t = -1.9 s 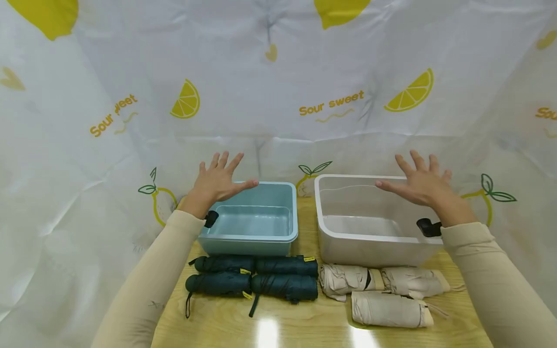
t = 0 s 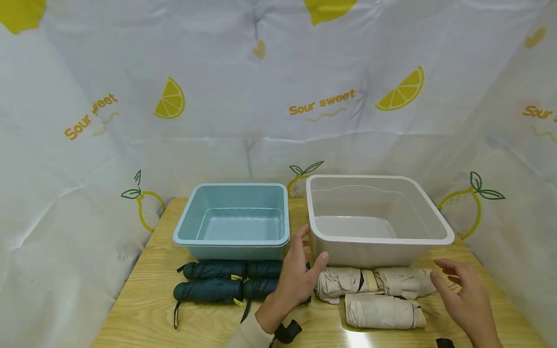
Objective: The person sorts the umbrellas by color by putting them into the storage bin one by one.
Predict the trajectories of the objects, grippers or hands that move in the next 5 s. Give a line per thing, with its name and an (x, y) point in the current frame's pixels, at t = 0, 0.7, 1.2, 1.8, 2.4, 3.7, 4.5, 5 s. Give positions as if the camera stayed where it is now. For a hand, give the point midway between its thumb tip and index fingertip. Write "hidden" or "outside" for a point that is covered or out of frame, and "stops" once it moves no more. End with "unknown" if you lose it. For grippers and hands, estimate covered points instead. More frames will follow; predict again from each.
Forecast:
beige folded umbrella: (407, 281) (407, 281) (408, 282) (411, 283) (411, 280) (415, 275) (418, 266) (416, 261)
left hand: (324, 239) (326, 224) stops
right hand: (442, 268) (437, 280) (433, 279) (441, 281) (442, 274) (446, 268) (456, 261) (457, 251)

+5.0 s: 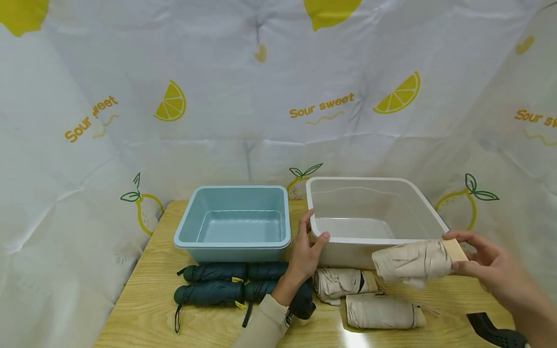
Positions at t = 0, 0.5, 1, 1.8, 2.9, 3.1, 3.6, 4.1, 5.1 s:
beige folded umbrella: (417, 260) (413, 247) (404, 228) (378, 201) (348, 197) (344, 198) (336, 204) (332, 209) (333, 213)
right hand: (455, 251) (451, 236) (441, 217) (408, 190) (370, 184) (365, 185) (354, 192) (349, 200) (354, 205)

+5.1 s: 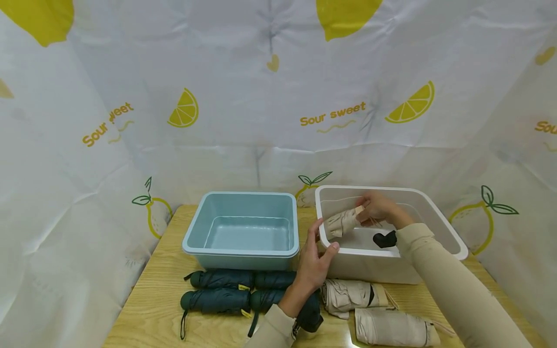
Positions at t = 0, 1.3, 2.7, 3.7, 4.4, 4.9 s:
beige folded umbrella: (343, 222) (349, 236) stops
right hand: (364, 215) (361, 217) (416, 228) (435, 302) (434, 321) (432, 332)

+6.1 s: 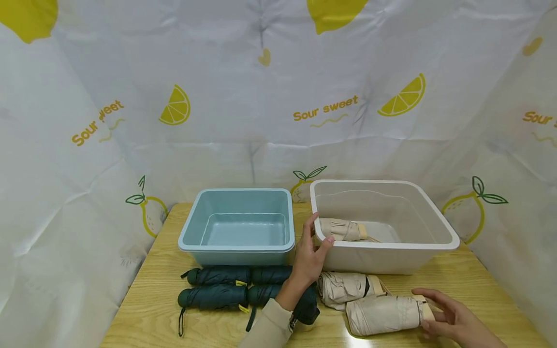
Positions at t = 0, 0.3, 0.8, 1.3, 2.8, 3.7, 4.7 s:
beige folded umbrella: (389, 314) (388, 313) (390, 311) (392, 309) (405, 258) (385, 208) (353, 195)
right hand: (427, 307) (424, 306) (427, 302) (428, 300) (449, 253) (426, 205) (376, 185)

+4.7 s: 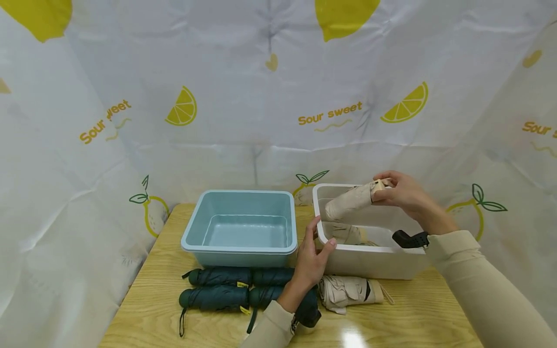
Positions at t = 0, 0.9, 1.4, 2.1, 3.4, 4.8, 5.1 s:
beige folded umbrella: (356, 199) (342, 207) (342, 212) (345, 217) (350, 224) stops
right hand: (379, 189) (359, 197) (361, 201) (370, 213) (371, 200) (386, 284) (379, 289)

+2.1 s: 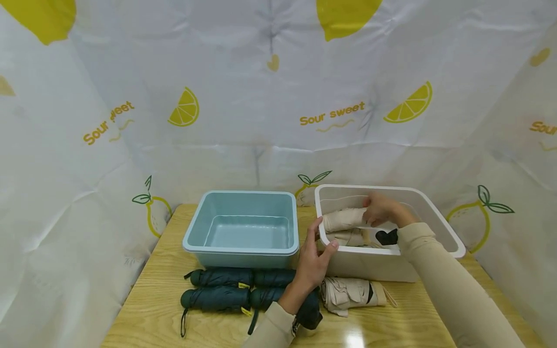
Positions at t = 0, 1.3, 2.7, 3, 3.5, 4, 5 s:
right hand: (373, 214) (373, 201) (388, 287) (381, 292) (379, 298) (379, 301) (386, 291)

